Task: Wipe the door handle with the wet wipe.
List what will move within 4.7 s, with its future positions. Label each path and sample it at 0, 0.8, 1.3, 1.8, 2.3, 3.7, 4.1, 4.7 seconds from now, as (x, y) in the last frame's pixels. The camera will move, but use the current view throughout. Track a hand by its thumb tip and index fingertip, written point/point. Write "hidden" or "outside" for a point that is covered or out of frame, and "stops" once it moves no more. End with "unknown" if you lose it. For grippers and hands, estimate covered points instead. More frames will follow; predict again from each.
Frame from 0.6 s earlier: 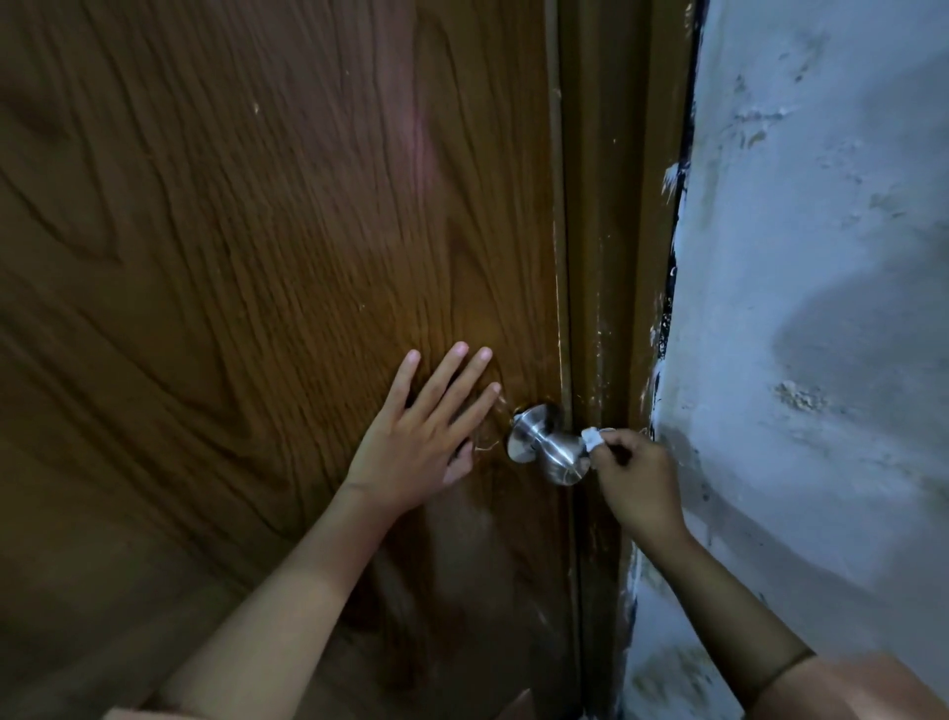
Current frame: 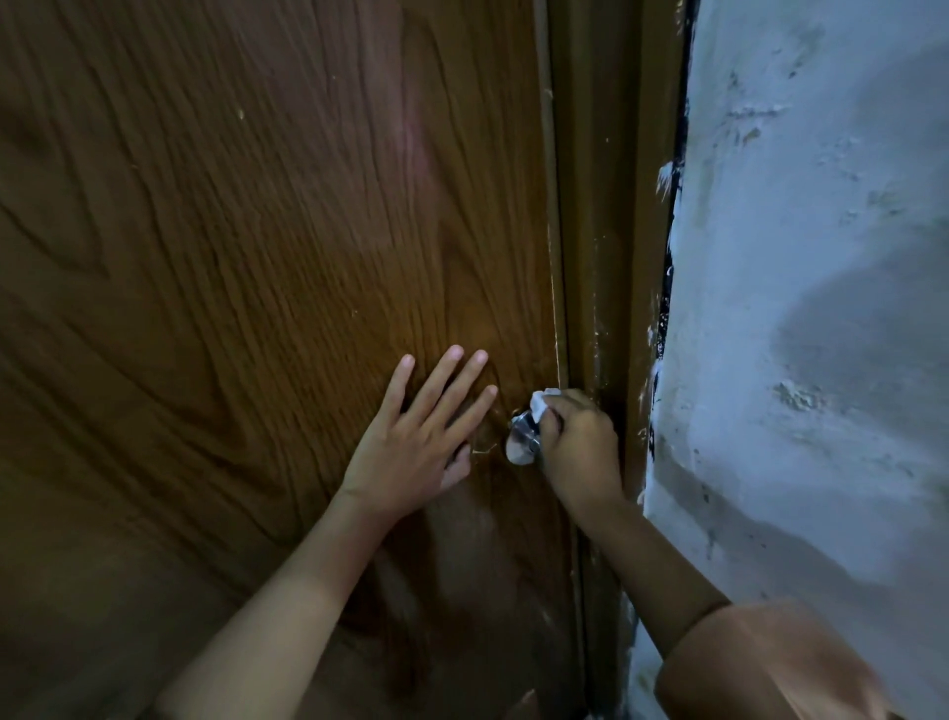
small white wet wipe: (541, 402) (569, 427) (569, 428) (594, 473) (571, 483) (544, 443) (529, 438) (601, 428)
left hand: (467, 442)/(484, 374) (470, 444)/(485, 374) (470, 443)/(487, 375) (469, 441)/(485, 374) (466, 442)/(483, 373) (470, 443)/(490, 375) (472, 443)/(488, 374) (489, 450)/(499, 386)
right hand: (554, 404)/(542, 391) (564, 431)/(556, 440) (568, 432)/(555, 437) (595, 474)/(584, 472) (577, 485)/(572, 472) (557, 444)/(548, 435) (533, 440)/(532, 427) (605, 420)/(596, 403)

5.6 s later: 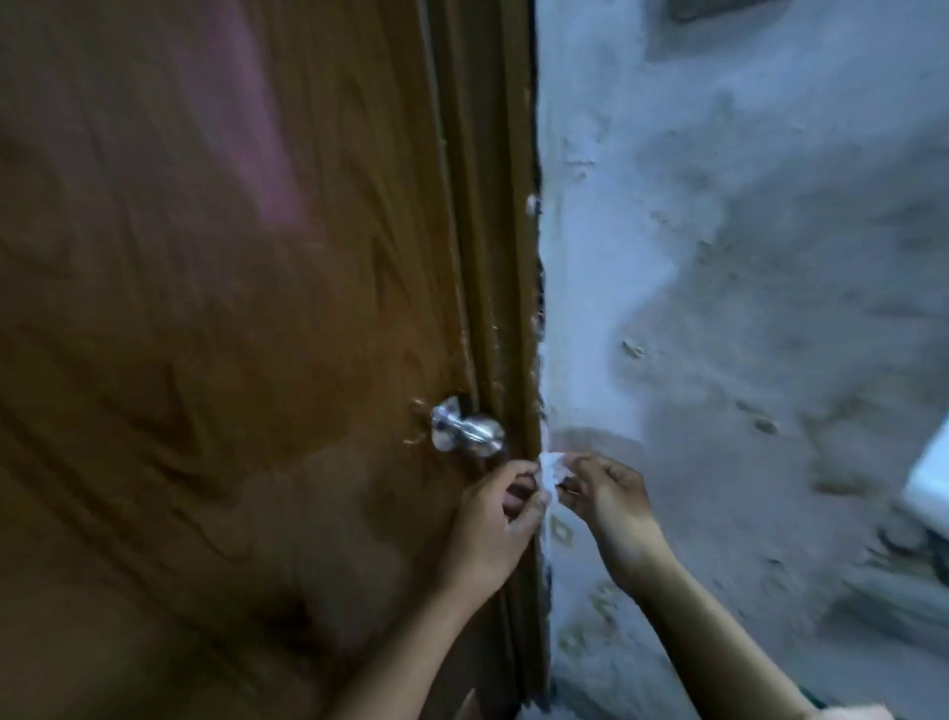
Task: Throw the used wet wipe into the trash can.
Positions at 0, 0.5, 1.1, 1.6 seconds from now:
small white wet wipe: (552, 472) (839, 702) outside outside
left hand: (550, 495)/(552, 477) (834, 703)/(849, 706) outside outside
right hand: (568, 460)/(545, 462) (840, 716)/(845, 699) outside outside

